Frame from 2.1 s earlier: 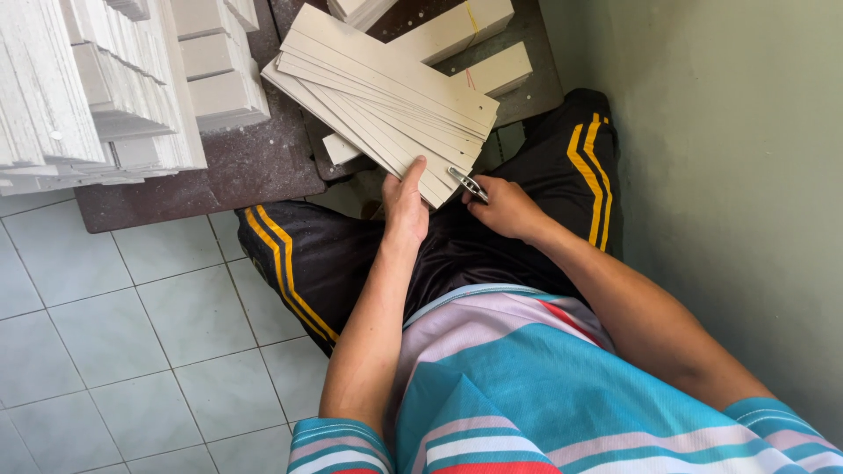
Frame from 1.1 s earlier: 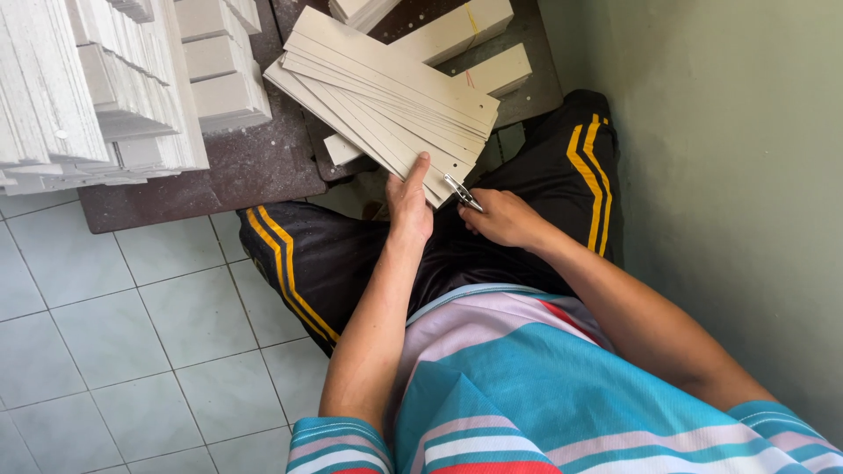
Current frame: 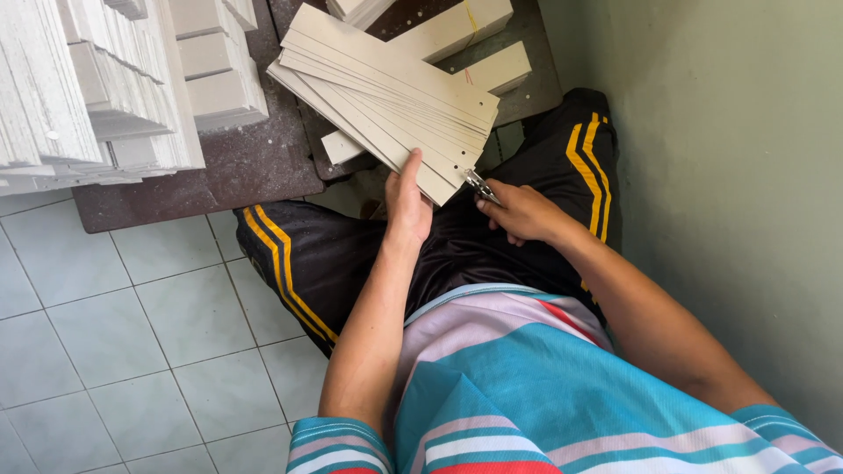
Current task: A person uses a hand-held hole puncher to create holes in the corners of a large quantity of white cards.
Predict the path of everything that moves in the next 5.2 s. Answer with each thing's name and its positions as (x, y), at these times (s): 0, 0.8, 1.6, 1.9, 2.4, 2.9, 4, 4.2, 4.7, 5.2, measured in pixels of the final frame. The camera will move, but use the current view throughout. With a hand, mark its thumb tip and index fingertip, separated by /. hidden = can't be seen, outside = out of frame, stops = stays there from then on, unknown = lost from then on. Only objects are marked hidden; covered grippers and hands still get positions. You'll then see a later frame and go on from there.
metal hole puncher: (481, 187) (472, 200) (461, 195) (464, 192) (479, 180) (482, 190) (465, 188) (468, 181) (479, 187) (479, 191)
left hand: (419, 147)/(413, 143) (411, 164)/(409, 162) (414, 164)/(411, 159) (421, 159)/(415, 153) (431, 151)/(419, 146) (418, 160)/(415, 156) (422, 158)/(415, 153) (425, 152)/(413, 147) (414, 151)/(414, 146) (414, 158)/(411, 154)
right hand: (480, 204)/(483, 207) (466, 215)/(474, 221) (460, 216)/(465, 217) (464, 214)/(464, 208) (482, 196)/(487, 198) (484, 204)/(496, 210) (468, 209)/(466, 203) (473, 200)/(486, 194) (477, 205)/(492, 210) (480, 208)/(488, 213)

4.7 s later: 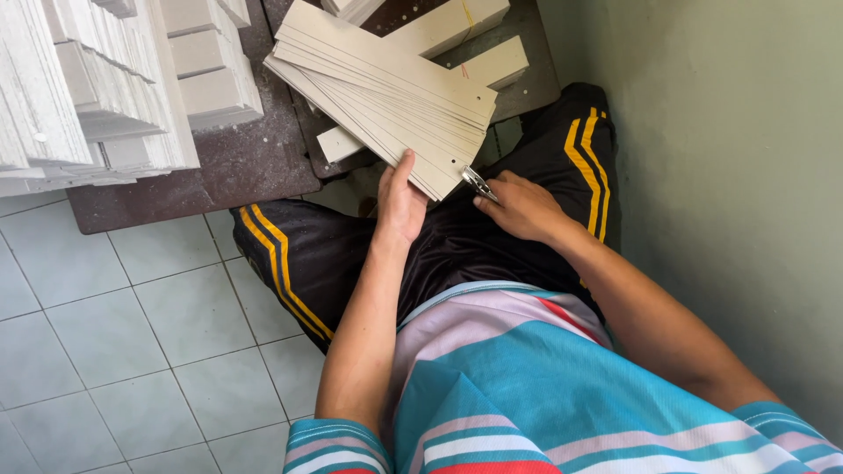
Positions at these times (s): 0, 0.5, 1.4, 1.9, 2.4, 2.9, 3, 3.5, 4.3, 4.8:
metal hole puncher: (478, 184) (478, 189) (465, 186) (475, 183) (481, 186) (462, 190) (462, 190) (468, 182) (461, 195) (459, 191)
right hand: (477, 202)/(492, 207) (480, 205)/(488, 210) (465, 208)/(463, 203) (475, 201)/(481, 205) (482, 202)/(492, 206) (460, 207)/(467, 211) (457, 211)/(461, 210) (468, 202)/(477, 198) (458, 212)/(464, 219) (454, 215)/(454, 210)

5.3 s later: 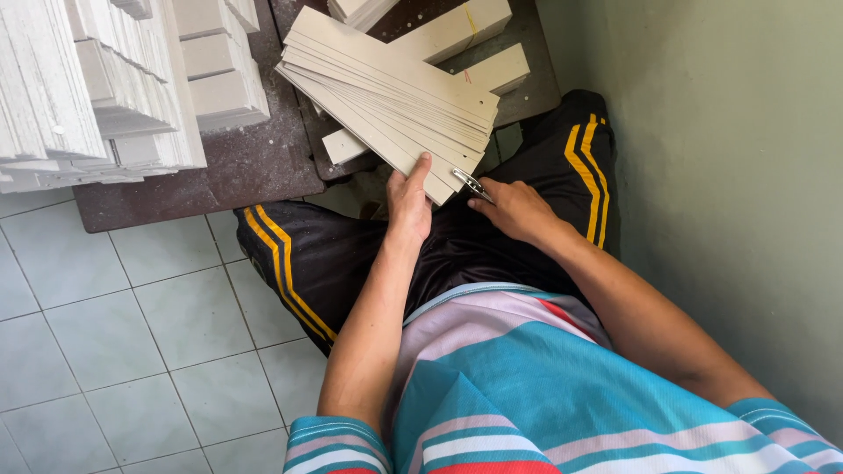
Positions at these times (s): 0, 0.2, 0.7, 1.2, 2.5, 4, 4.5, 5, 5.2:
metal hole puncher: (472, 184) (478, 189) (480, 192) (468, 198) (459, 195) (476, 190) (473, 194) (457, 196) (457, 195)
left hand: (428, 158)/(418, 153) (428, 151)/(419, 147) (408, 152)/(412, 142) (409, 161)/(411, 156) (411, 163)/(412, 160) (408, 156)/(414, 150) (409, 164)/(410, 162) stops
right hand: (476, 203)/(485, 204) (477, 206)/(483, 210) (481, 208)/(491, 215) (463, 213)/(471, 219) (461, 211)/(472, 216) (476, 208)/(489, 211) (472, 211)/(478, 216) (457, 212)/(464, 217) (453, 218)/(459, 213)

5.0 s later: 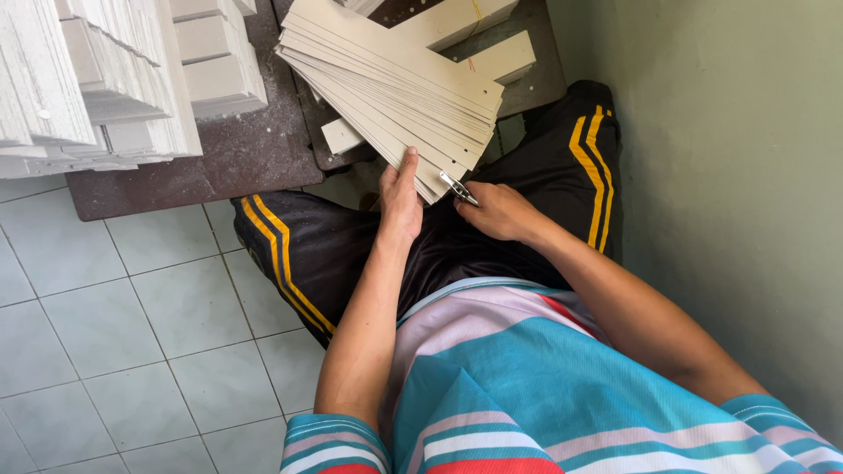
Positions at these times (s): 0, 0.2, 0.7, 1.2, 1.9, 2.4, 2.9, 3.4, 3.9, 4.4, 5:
metal hole puncher: (458, 188) (458, 188) (466, 178) (479, 181) (482, 182) (466, 191) (456, 188) (457, 182) (465, 183) (449, 191) (451, 188)
right hand: (458, 205)/(465, 210) (454, 211)/(460, 206) (468, 196)/(480, 192) (479, 196)/(492, 200) (478, 202)/(483, 204) (466, 209)/(472, 214) (455, 204)/(462, 207) (456, 203)/(461, 197) (465, 202)/(480, 206) (449, 207)/(458, 214) (447, 209)/(446, 204)

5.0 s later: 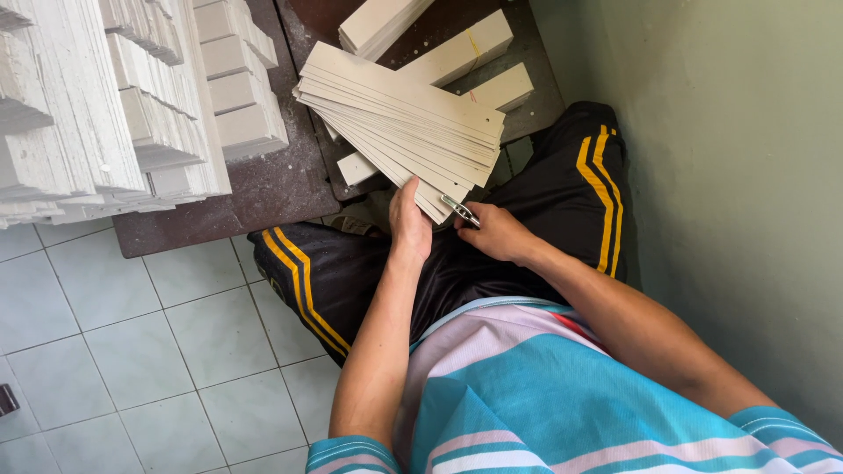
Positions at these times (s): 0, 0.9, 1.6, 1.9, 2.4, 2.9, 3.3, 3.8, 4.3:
metal hole puncher: (461, 211) (471, 215) (455, 214) (456, 214) (460, 204) (463, 219) (451, 213) (454, 214) (505, 200)
left hand: (417, 174)/(416, 169) (420, 173)/(417, 175) (422, 173)/(419, 175) (422, 173)/(417, 172) (417, 174)/(418, 177) (417, 171)/(417, 175) (418, 167)/(418, 171) (414, 168)/(419, 174) (421, 160)/(441, 183)
right hand: (458, 231)/(457, 226) (473, 232)/(484, 232) (455, 229)/(464, 236) (454, 234)/(455, 232) (467, 223)/(479, 221) (465, 236)/(477, 237) (452, 232)/(461, 234) (459, 232)/(467, 226) (512, 217)/(514, 207)

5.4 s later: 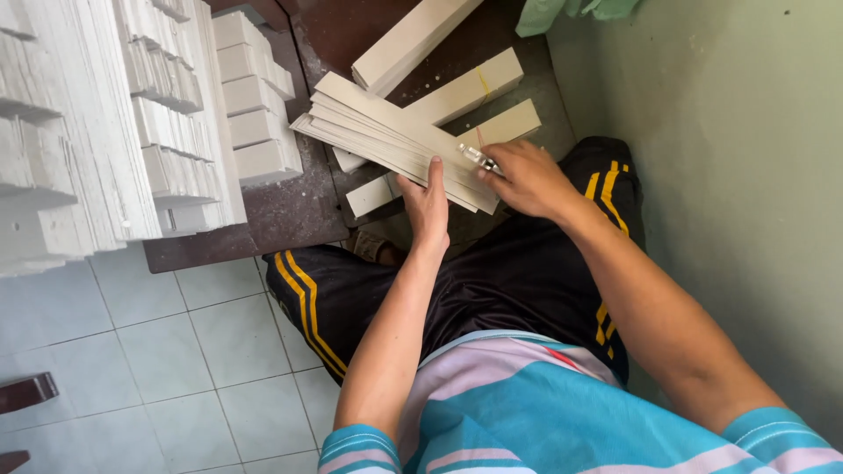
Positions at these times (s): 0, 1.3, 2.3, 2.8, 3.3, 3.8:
metal hole puncher: (479, 159) (562, 183) stops
stack of long white cards: (393, 140) (451, 97) (361, 94) (342, 116) (364, 123) (392, 114)
left hand: (440, 156)/(399, 177) (417, 169)/(402, 153) (391, 130)/(367, 125) (389, 153)/(363, 151) (398, 153)/(383, 142) (416, 161)/(394, 141)
right hand: (480, 176)/(485, 164) (550, 194)/(557, 190) stops

